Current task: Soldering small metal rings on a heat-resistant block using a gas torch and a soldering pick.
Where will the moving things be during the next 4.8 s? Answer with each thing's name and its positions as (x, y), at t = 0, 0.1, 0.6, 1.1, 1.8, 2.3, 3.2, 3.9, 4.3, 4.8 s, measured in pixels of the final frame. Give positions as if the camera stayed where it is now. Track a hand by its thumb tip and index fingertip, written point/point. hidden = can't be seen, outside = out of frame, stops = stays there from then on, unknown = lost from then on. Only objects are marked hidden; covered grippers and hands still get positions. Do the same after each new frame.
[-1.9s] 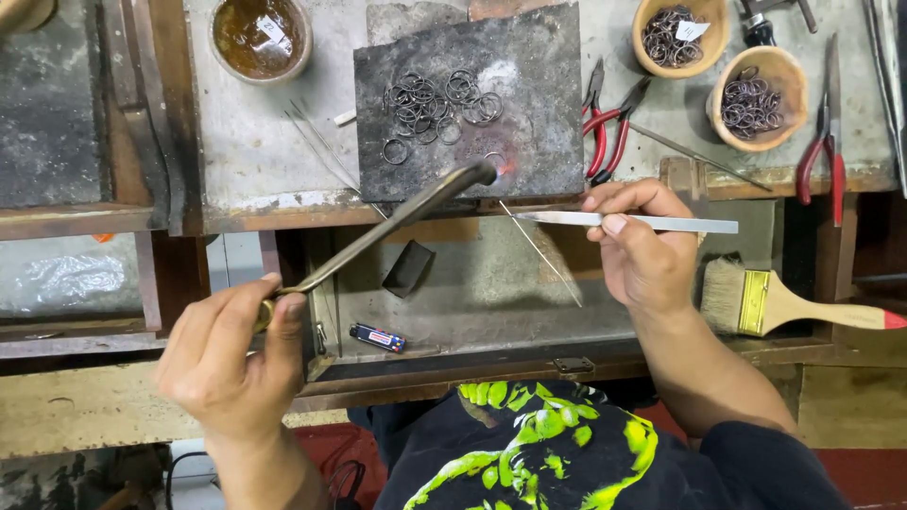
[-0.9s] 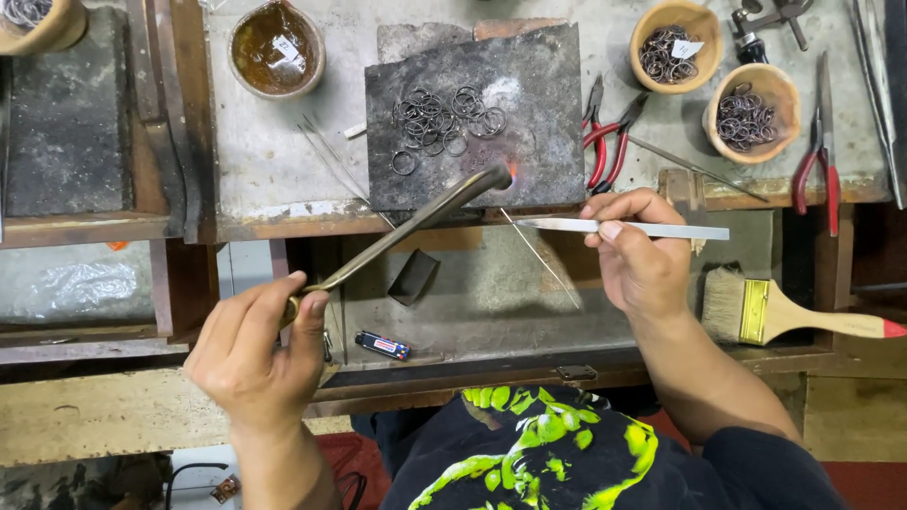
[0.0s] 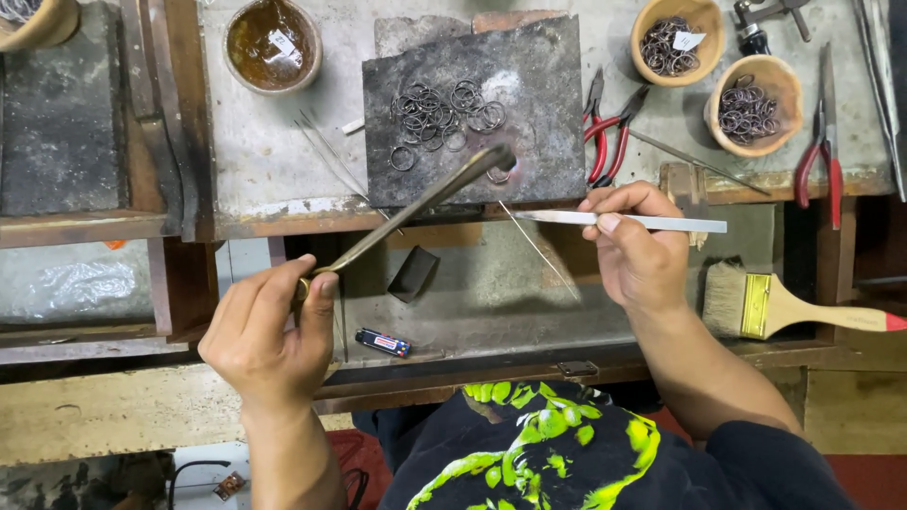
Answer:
gas torch: (393, 222) (389, 215) (381, 238) (388, 238) (380, 225) (373, 236) (388, 236) stops
left hand: (333, 272)/(313, 260) (326, 269)/(307, 257) (311, 302)/(293, 287) (318, 301)/(298, 287) (308, 293)/(293, 276) (301, 305)/(285, 285) (316, 301)/(301, 282) (308, 298)/(296, 280) (310, 298)/(296, 280) (317, 297)/(305, 280)

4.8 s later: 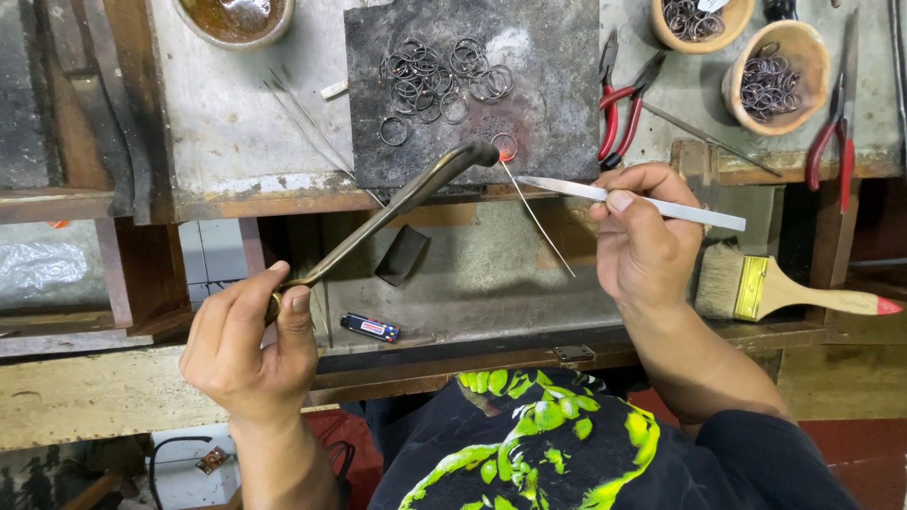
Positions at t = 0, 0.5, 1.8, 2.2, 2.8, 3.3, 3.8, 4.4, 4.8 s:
gas torch: (378, 220) (386, 219) (377, 213) (331, 204) (265, 186) (254, 196) (259, 192) (264, 187) (264, 186)
steel tweezers: (631, 201) (632, 201) (659, 193) (691, 176) (684, 188) (643, 188) (676, 184) (719, 190) (739, 72)
thin solder wire: (536, 218) (538, 221) (571, 206) (575, 150) (566, 144) stops
small metal ring: (503, 146) (503, 146) (503, 146) (503, 146) (503, 146) (503, 146) (534, 166) (564, 162) (588, 32)
left hand: (297, 291)/(281, 270) (306, 285)/(290, 267) (299, 281)/(284, 261) (255, 303)/(241, 277) (197, 309)/(192, 283) (184, 323)/(183, 294) (196, 317)/(186, 290) stops
right hand: (617, 197)/(616, 190) (616, 196)/(615, 190) (647, 189)/(651, 179) (664, 155)/(676, 149) (638, 177)/(652, 160) (602, 177)/(610, 170) (652, 179)/(652, 172) (691, 185)/(689, 169) (686, 48)/(686, 39)

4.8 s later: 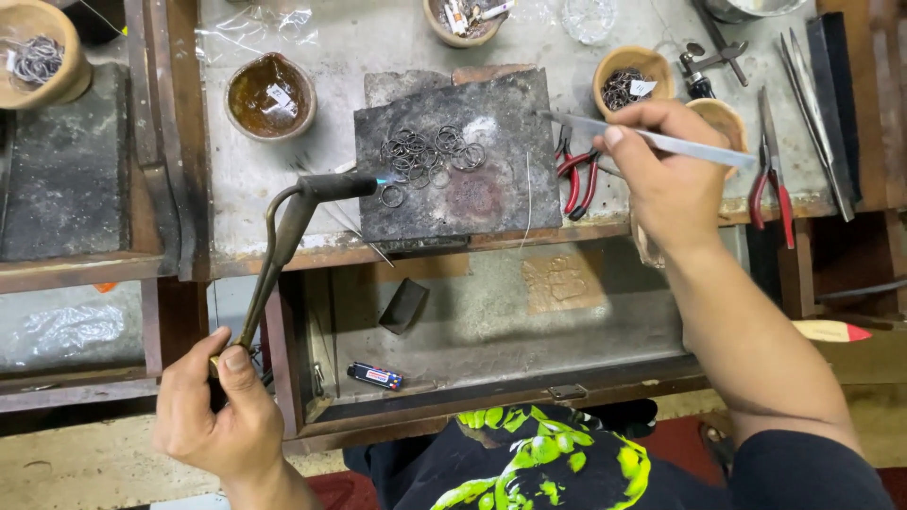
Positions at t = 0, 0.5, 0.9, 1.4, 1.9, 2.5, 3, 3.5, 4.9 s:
gas torch: (286, 244) (275, 243) (276, 245) (305, 251) (360, 251) (352, 261) (354, 256) (367, 270) (365, 271)
steel tweezers: (652, 140) (609, 164) (580, 169) (619, 238) (581, 281) (590, 208) (598, 237) (621, 259) (568, 265)
small metal ring: (536, 118) (516, 113) stops
small metal ring: hidden (471, 154) (471, 154) (497, 205) (481, 208) stops
left hand: (230, 352)/(221, 334) (222, 354)/(214, 335) (222, 354)/(212, 335) (242, 346)/(236, 326) (292, 327)/(279, 310) (280, 338)/(270, 322) (283, 332)/(272, 317) (297, 336)/(283, 322) (300, 333)/(285, 321)
right hand: (610, 125)/(609, 119) (574, 164)/(573, 147) (546, 166)/(543, 153) (578, 226)/(581, 218) (558, 275)/(554, 268) (552, 210)/(549, 199) (565, 228)/(568, 214) (593, 247)/(598, 237) (552, 264)/(555, 252)

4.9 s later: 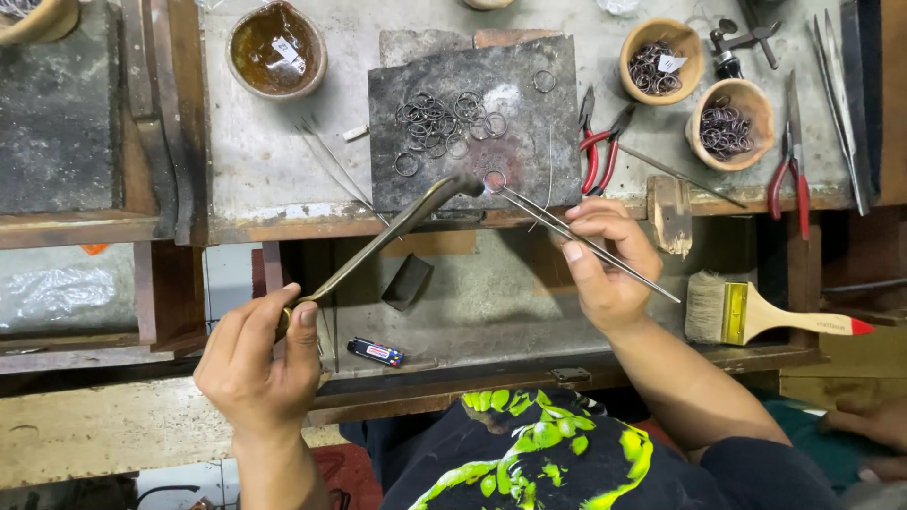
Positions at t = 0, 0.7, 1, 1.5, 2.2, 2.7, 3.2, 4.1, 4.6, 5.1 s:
gas torch: (377, 242) (341, 222) (342, 222) (357, 229) (301, 208) (316, 217) (380, 238) (401, 237) (384, 243) (387, 230)
steel tweezers: (590, 245) (641, 235) (620, 225) (661, 197) (619, 183) (616, 179) (624, 216) (620, 229) stops
thin solder wire: (550, 178) (550, 178) (550, 178) (562, 198) (517, 166) (530, 178) (556, 243) (547, 252) stops
left hand: (308, 303)/(292, 291) (266, 309)/(257, 292) (266, 311)/(257, 293) (278, 309)/(268, 290) (237, 312)/(230, 296) (250, 311)/(240, 295) (307, 303)/(288, 295) (333, 293)/(312, 288) (314, 308)/(294, 300) (319, 293)/(300, 288)
right hand: (573, 243)/(576, 231) (619, 221)/(631, 208) (599, 205)/(610, 200) (643, 193)/(640, 184) (595, 172)/(594, 159) (594, 170)/(587, 160) (614, 217)/(607, 206) (604, 228)/(598, 220) stops

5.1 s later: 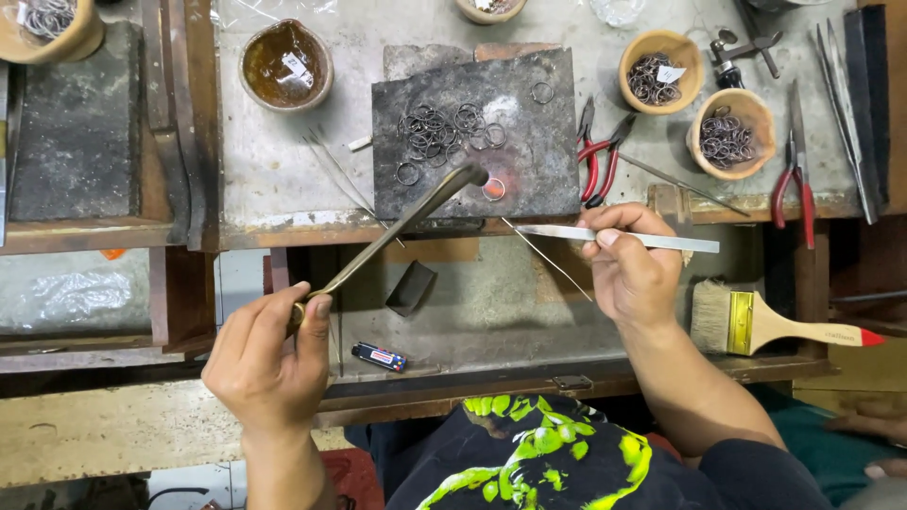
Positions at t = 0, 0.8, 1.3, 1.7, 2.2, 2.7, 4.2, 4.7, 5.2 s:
thin solder wire: (547, 259) (543, 252) (534, 249) (531, 244) (531, 245) (529, 241) (531, 239) (549, 238) (549, 238)
left hand: (322, 295)/(304, 290) (314, 314)/(298, 302) (305, 316)/(288, 298) (310, 315)/(295, 298) (312, 311)/(298, 294) (313, 309)/(300, 295) (324, 303)/(310, 287) stops

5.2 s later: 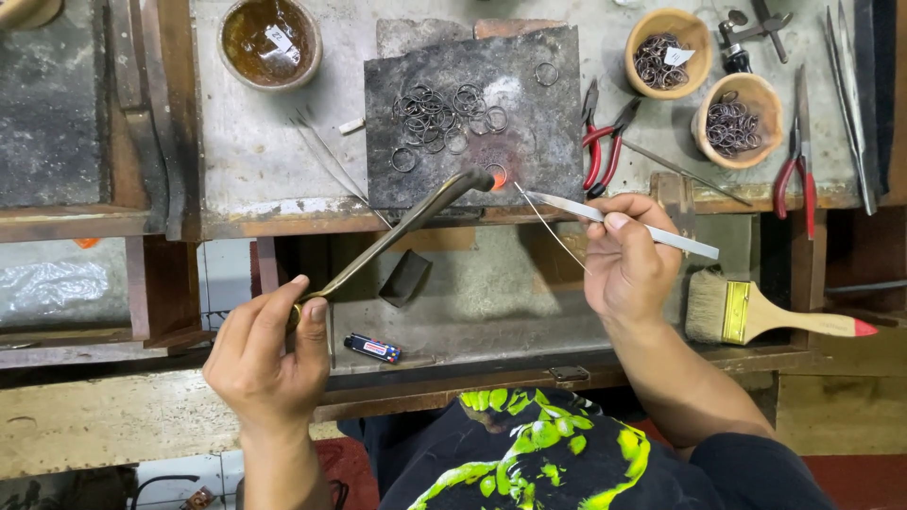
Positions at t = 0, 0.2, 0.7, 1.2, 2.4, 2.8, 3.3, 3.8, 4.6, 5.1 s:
gas torch: (388, 237) (381, 236) (367, 220) (279, 206) (281, 204) (284, 205) (347, 232) (393, 236) (399, 237) (401, 238)
steel tweezers: (619, 222) (621, 222) (645, 221) (650, 212) (690, 221) (702, 237) (659, 214) (644, 202) (638, 210) (639, 211)
thin solder wire: (550, 229) (551, 228) (563, 205) (563, 171) stops
small metal ring: (495, 176) (495, 176) (495, 176) (495, 176) (548, 203) (552, 220) (522, 172) (508, 172) stops
left hand: (318, 300)/(301, 283) (310, 303)/(293, 286) (296, 305)/(276, 283) (225, 315)/(215, 289) (225, 316)/(214, 293) (228, 319)/(215, 296) (275, 321)/(261, 296) (322, 300)/(303, 285) (325, 300)/(307, 283) (328, 298)/(310, 281)
right hand: (614, 219)/(607, 210) (613, 220)/(608, 209) (629, 207)/(631, 197) (632, 198)/(640, 184) (666, 217)/(657, 203) (682, 240)/(675, 226) (620, 204)/(612, 195) (623, 192)/(620, 180) (623, 208)/(626, 197) (624, 208)/(628, 197)

